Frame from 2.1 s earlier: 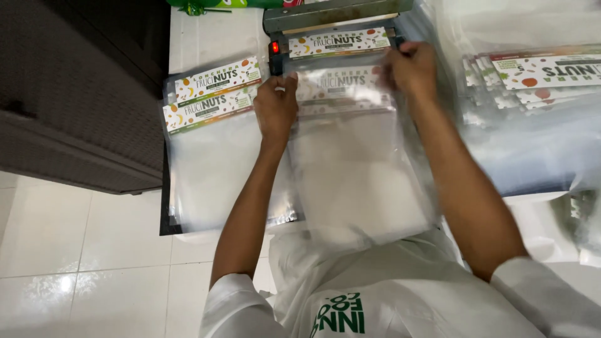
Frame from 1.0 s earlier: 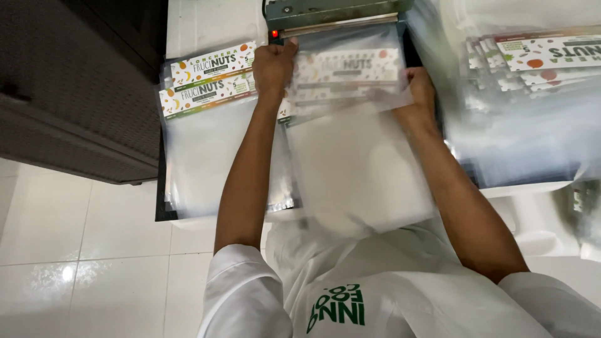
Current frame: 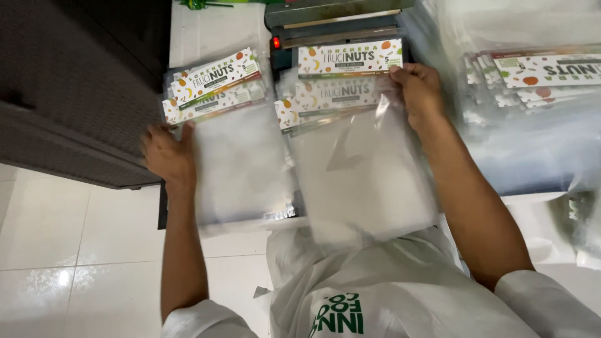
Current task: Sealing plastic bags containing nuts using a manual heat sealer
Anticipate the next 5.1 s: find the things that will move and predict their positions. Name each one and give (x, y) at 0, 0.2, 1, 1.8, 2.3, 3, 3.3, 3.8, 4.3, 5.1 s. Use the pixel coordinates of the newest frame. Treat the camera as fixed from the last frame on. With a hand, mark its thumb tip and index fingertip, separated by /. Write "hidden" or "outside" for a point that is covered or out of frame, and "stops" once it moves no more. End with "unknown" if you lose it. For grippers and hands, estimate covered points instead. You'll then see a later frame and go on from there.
clear FruciNuts plastic bag: (357, 133) (353, 128) (351, 95) (348, 95) (352, 91) (344, 105) (243, 134) (232, 139) stops
clear FruciNuts plastic bag: hidden hidden hidden hidden (357, 164) (361, 167) (364, 147) (351, 118) (352, 92) (347, 93)
left hand: (193, 120)/(173, 129) (248, 91)/(246, 100) (297, 56)/(294, 80) (298, 52)/(294, 75) (300, 53)/(296, 77) (288, 69)/(283, 84) (198, 111)/(182, 118) (300, 73)/(303, 89) (301, 47)/(299, 70) (299, 51)/(294, 74)
right hand: (392, 68)/(392, 70) (384, 59)/(382, 62) (397, 62)/(400, 48) (405, 61)/(404, 49) (375, 123)/(403, 106) (388, 106)/(399, 102) (398, 82)/(398, 81) (386, 43)/(390, 48) (392, 51)/(403, 37) (372, 109)/(393, 106)

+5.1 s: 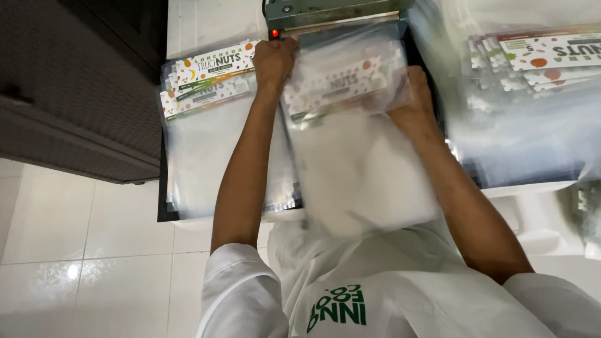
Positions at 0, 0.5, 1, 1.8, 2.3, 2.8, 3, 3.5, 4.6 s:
clear FruciNuts plastic bag: (346, 80) (350, 99) (238, 133) (228, 129) (228, 129) (228, 129) (228, 129) (228, 129) hidden
clear FruciNuts plastic bag: hidden (361, 151) (357, 131) (349, 94) (345, 77) (345, 79) (346, 80) (347, 76) (224, 126)
clear FruciNuts plastic bag: hidden hidden hidden hidden hidden hidden hidden (361, 147) (348, 102)
left hand: (296, 37)/(291, 61) (290, 46)/(294, 61) (190, 108)/(168, 116) (290, 50)/(294, 69) (290, 41)/(292, 63) (293, 40)/(292, 63) (292, 41)/(292, 65) (293, 45)/(298, 65) (284, 67)/(298, 80)
right hand: (371, 97)/(393, 92) (392, 95)/(396, 83) (403, 71)/(404, 65) (398, 41)/(400, 27) (397, 27)/(406, 14) (396, 85)/(405, 73) (391, 97)/(402, 90) (409, 89)/(406, 86) (393, 37)/(392, 38)

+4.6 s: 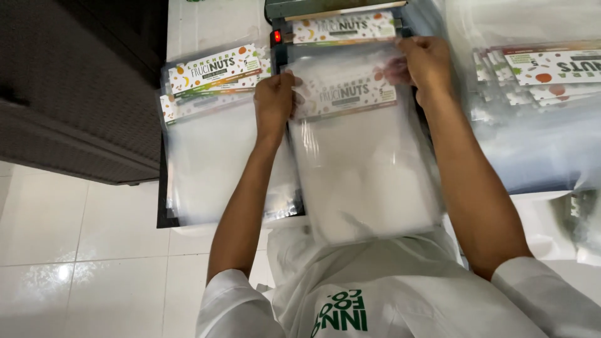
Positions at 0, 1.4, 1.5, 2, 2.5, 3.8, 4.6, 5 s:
clear FruciNuts plastic bag: (353, 108) (351, 85) (351, 83) (353, 86) (315, 112) (227, 131) stops
clear FruciNuts plastic bag: hidden hidden hidden (364, 157) (362, 159) (355, 90) (347, 83) (345, 82)
left hand: (289, 72)/(302, 85) (293, 50)/(298, 70) (293, 49)/(295, 71) (293, 51)/(298, 74) (250, 88)/(255, 92) (295, 42)/(292, 65) stops
right hand: (399, 43)/(398, 44) (415, 77)/(401, 57) (409, 77)/(401, 69) (395, 98)/(408, 94) (393, 103)/(403, 96) (402, 45)/(408, 30) (381, 104)/(406, 83) (392, 100)/(404, 89)

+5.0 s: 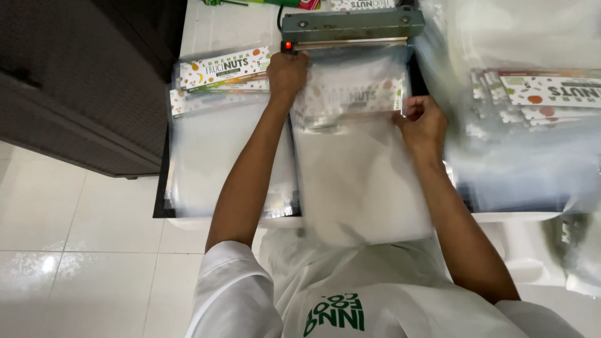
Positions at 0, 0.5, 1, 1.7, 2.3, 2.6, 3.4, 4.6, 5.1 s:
clear FruciNuts plastic bag: (349, 94) (253, 139) (235, 130) (235, 130) (235, 130) (235, 130) (235, 130) hidden hidden
clear FruciNuts plastic bag: (360, 164) (363, 156) (363, 133) (358, 113) (357, 107) (356, 97) (355, 95) (234, 133) (234, 133)
clear FruciNuts plastic bag: hidden hidden hidden hidden hidden hidden (363, 163) (363, 137) (357, 114)
left hand: (304, 56)/(297, 73) (210, 106)/(202, 113) (306, 84)/(300, 89) (305, 67)/(310, 84) (306, 66)/(309, 84) (307, 59)/(299, 81) (307, 56)/(307, 74) (272, 99)/(273, 95) (302, 59)/(303, 79)
right hand: (393, 115)/(405, 106) (408, 102)/(411, 100) (408, 73)/(410, 70) (408, 70)/(413, 57) (412, 68)/(415, 53) (412, 59)/(415, 48) (391, 117)/(406, 112) (397, 73)/(398, 75) (409, 77)/(411, 64)

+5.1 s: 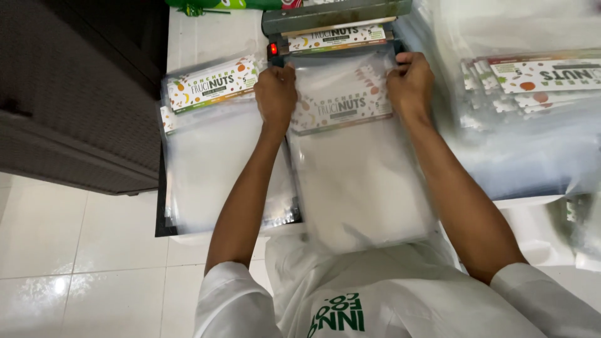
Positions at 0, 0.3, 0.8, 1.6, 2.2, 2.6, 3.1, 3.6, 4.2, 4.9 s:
clear FruciNuts plastic bag: (349, 115) (347, 97) (347, 98) (348, 120) (234, 146) (227, 146) stops
clear FruciNuts plastic bag: hidden hidden hidden (359, 173) (356, 167) (354, 136) (350, 116) (350, 101) (350, 101) (312, 128)
left hand: (289, 64)/(292, 84) (286, 51)/(284, 76) (287, 52)/(281, 74) (283, 64)/(279, 83) (183, 112)/(159, 118) (288, 90)/(294, 105) (290, 75)/(297, 91) (290, 64)/(292, 86) (289, 64)/(295, 84) (249, 100)/(252, 103)
right hand: (399, 71)/(399, 58) (397, 58)/(397, 47) (399, 99)/(389, 84) (393, 109)/(399, 106) (386, 106)/(392, 105) (400, 63)/(407, 66) (395, 73)/(399, 61) (407, 63)/(400, 56) (387, 117)/(398, 106) (388, 112)/(394, 109)

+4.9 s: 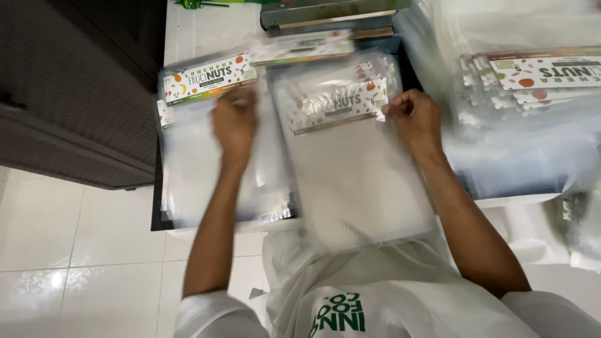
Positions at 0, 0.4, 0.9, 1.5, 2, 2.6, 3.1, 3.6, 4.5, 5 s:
clear FruciNuts plastic bag: (310, 122) (225, 137) (225, 137) (225, 137) (225, 137) (225, 137) hidden hidden hidden hidden
clear FruciNuts plastic bag: (357, 167) (356, 144) (348, 112) (347, 92) (344, 88) (340, 115) (234, 139) (225, 137) stops
clear FruciNuts plastic bag: hidden hidden hidden hidden (356, 165) (358, 164) (359, 142) (349, 112) (347, 92) (347, 91)
left hand: (248, 93)/(250, 97) (197, 115)/(169, 113) (291, 71)/(299, 87) (291, 49)/(287, 69) (291, 48)/(287, 68) (284, 62)/(287, 75) (202, 99)/(182, 96) (290, 69)/(298, 84) (289, 46)/(284, 68) (289, 47)/(284, 70)
right hand: (387, 108)/(393, 106) (396, 76)/(400, 77) (396, 61)/(402, 53) (395, 54)/(403, 40) (385, 106)/(389, 88) (397, 97)/(398, 102) (410, 74)/(408, 74) (400, 61)/(401, 50) (404, 91)/(393, 62) (389, 115)/(400, 103)

